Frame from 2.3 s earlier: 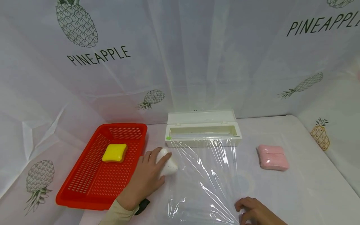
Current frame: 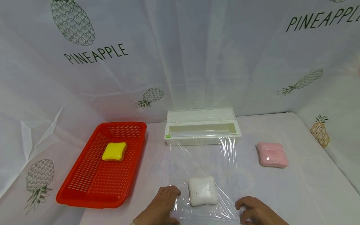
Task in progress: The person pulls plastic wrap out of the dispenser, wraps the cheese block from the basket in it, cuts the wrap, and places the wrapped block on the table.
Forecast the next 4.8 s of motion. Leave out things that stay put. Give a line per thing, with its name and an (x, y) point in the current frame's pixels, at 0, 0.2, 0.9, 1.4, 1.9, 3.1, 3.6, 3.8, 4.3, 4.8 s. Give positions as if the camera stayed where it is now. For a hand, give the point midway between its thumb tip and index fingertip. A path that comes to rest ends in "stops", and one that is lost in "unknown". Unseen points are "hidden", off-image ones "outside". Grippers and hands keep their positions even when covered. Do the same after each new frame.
white cheese block: (202, 191) (202, 191) (202, 191) (202, 191) (201, 187) (204, 183) (203, 174) (202, 171) (202, 165) (200, 159)
clear plastic wrap sheet: (204, 181) (203, 181) (204, 174) (203, 174) (202, 172) (202, 169) (202, 164) (202, 162) (202, 159) (201, 156)
left hand: (182, 214) (178, 219) (175, 200) (184, 197) (199, 202) (199, 187) (199, 176) (198, 171) (197, 161) (199, 159)
right hand: outside outside (242, 198) (235, 192) (212, 201) (212, 186) (208, 177) (208, 171) (207, 160) (205, 163)

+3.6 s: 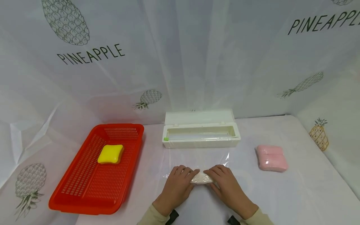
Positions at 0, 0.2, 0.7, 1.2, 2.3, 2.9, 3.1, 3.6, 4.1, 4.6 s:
white cheese block: (201, 178) (201, 175) (200, 168) (199, 162) (197, 158) stops
clear plastic wrap sheet: (201, 167) (200, 166) (200, 163) (199, 159) (197, 156) stops
left hand: (198, 180) (197, 175) (195, 164) (198, 163) (180, 143) (171, 138) (170, 138) stops
right hand: (207, 181) (207, 175) (206, 164) (203, 167) (204, 161) (204, 161) (204, 161) (203, 162) (182, 161) (166, 141)

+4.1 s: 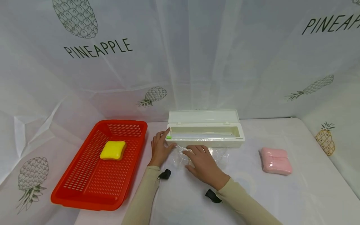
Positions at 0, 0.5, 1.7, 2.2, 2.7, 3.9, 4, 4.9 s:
green sliding cutter: (169, 137) (169, 137) (175, 138) (185, 138) (194, 137) (204, 138) (205, 138) (224, 137)
right hand: (186, 161) (170, 140) (175, 139) (185, 140) (195, 140) (207, 140) (207, 140) (228, 140)

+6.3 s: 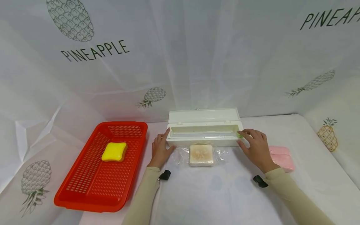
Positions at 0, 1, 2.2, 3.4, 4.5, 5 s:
white cheese block: (201, 155) (201, 155) (202, 160) (199, 170) stops
clear plastic wrap sheet: (201, 154) (202, 157) (202, 160) (202, 174) (198, 166) (198, 166)
left hand: (172, 138) (176, 155) (197, 160) (195, 177) (199, 178) (196, 173)
right hand: (240, 139) (231, 152) (212, 162) (215, 185) (206, 172) (204, 175)

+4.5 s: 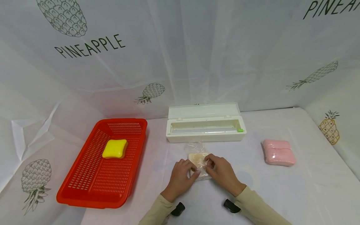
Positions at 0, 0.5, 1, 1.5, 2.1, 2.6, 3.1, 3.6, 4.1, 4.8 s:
white cheese block: (200, 166) (199, 165) (199, 165) (199, 165) (201, 166) (206, 177) (206, 179) (206, 179) (206, 179) (206, 183)
clear plastic wrap sheet: (199, 162) (198, 162) (198, 161) (198, 160) (200, 162) (205, 172) (206, 174) (205, 173) (206, 174) (206, 181)
left hand: (199, 174) (197, 169) (200, 172) (198, 171) (200, 179) (205, 192) (200, 174) (196, 161) (198, 159) (203, 171)
right hand: (207, 167) (205, 171) (204, 174) (204, 178) (207, 177) (212, 191) (212, 170) (212, 156) (213, 160) (212, 171)

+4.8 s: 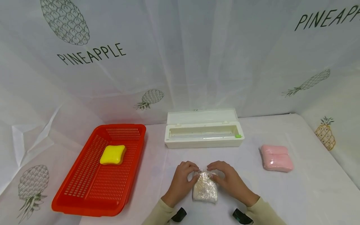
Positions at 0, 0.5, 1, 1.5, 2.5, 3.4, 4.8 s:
left hand: (202, 177) (202, 185) (204, 194) (204, 192) (205, 192) (206, 199) (199, 183)
right hand: (210, 176) (210, 187) (207, 192) (207, 193) (208, 193) (218, 189) (218, 181)

